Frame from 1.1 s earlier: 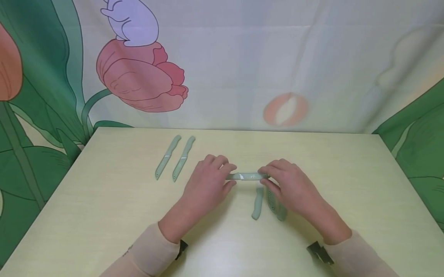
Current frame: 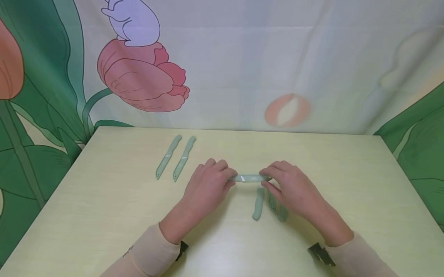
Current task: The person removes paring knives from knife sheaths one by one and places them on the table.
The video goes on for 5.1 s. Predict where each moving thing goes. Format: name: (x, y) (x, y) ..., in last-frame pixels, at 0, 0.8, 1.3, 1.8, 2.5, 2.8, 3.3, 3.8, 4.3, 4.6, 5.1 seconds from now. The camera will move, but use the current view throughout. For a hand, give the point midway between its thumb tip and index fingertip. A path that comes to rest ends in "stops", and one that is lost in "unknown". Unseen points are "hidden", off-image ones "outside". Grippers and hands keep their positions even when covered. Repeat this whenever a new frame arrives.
green-handled paring knife: (237, 178) (242, 185) (243, 188) (244, 187) (244, 186) (244, 186) (244, 187) (244, 187) stops
green knife sheath: (257, 178) (261, 187) (261, 189) (259, 188) (260, 187) stops
left hand: (228, 176) (232, 182) stops
right hand: (252, 176) (246, 181) (246, 184) stops

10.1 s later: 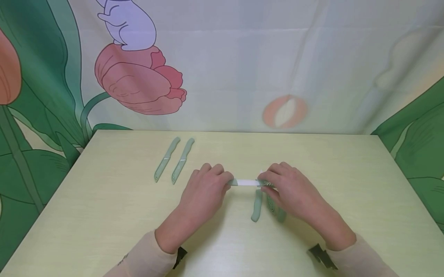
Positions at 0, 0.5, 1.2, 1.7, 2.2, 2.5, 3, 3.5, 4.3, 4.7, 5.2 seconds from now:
green-handled paring knife: (233, 182) (233, 182) (231, 181) (229, 180) (227, 179) (227, 178) (226, 178) (224, 178) (224, 176) (228, 181) (233, 185)
green knife sheath: (267, 184) (268, 183) (269, 184) (269, 183) (270, 182) (271, 182) (270, 181) (269, 178) (253, 174) (249, 182) (245, 192)
left hand: (224, 180) (223, 179) (221, 178) (220, 177) (218, 175) (218, 175) (217, 174) (215, 174) (216, 177) (220, 179) (225, 183)
right hand: (252, 181) (253, 181) (253, 181) (254, 180) (255, 179) (255, 178) (256, 177) (252, 173) (241, 169) (239, 172) (237, 178)

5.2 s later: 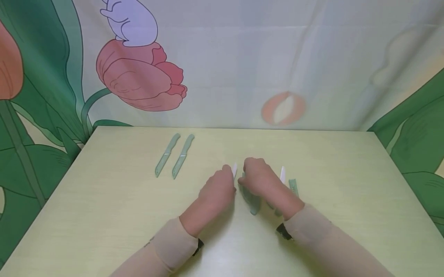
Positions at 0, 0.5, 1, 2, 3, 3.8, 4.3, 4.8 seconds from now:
green-handled paring knife: (233, 179) hidden hidden (239, 176) (237, 195) stops
green knife sheath: (245, 187) (245, 197) (247, 200) stops
left hand: (224, 179) (230, 177) (230, 178) (227, 180) (207, 167) (191, 145) (189, 141) (187, 138)
right hand: (236, 173) (236, 177) (240, 178) (239, 176) (227, 168) (222, 166) (218, 166) (215, 166)

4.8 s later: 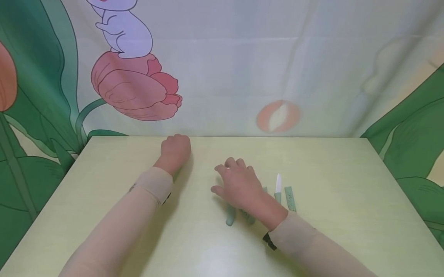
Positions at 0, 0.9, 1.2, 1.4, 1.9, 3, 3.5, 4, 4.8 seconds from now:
green paring knife with sheath: hidden (184, 166) (189, 166) (193, 166) (195, 165) (208, 155) (215, 156) (223, 161) (234, 168)
left hand: (183, 146) (185, 147) (186, 149) (186, 150) (187, 151) (193, 141) (195, 140) (199, 147) (206, 160)
right hand: (211, 174) (206, 172) (204, 177) (203, 180) (204, 178) (221, 168) (228, 168) (236, 171) (247, 170)

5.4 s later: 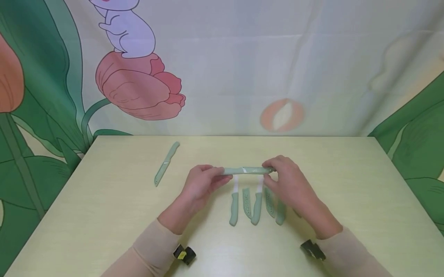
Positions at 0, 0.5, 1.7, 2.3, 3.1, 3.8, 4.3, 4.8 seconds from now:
green paring knife with sheath: (242, 171) (242, 173) (241, 171) (238, 176) (237, 177) (238, 182) (241, 186) (243, 187)
left hand: (216, 166) (217, 167) (219, 158) (226, 173) (223, 176) (225, 179) (229, 183) (230, 184)
right hand: (255, 168) (253, 170) (252, 171) (249, 174) (248, 175) (245, 176) (242, 181) (243, 185)

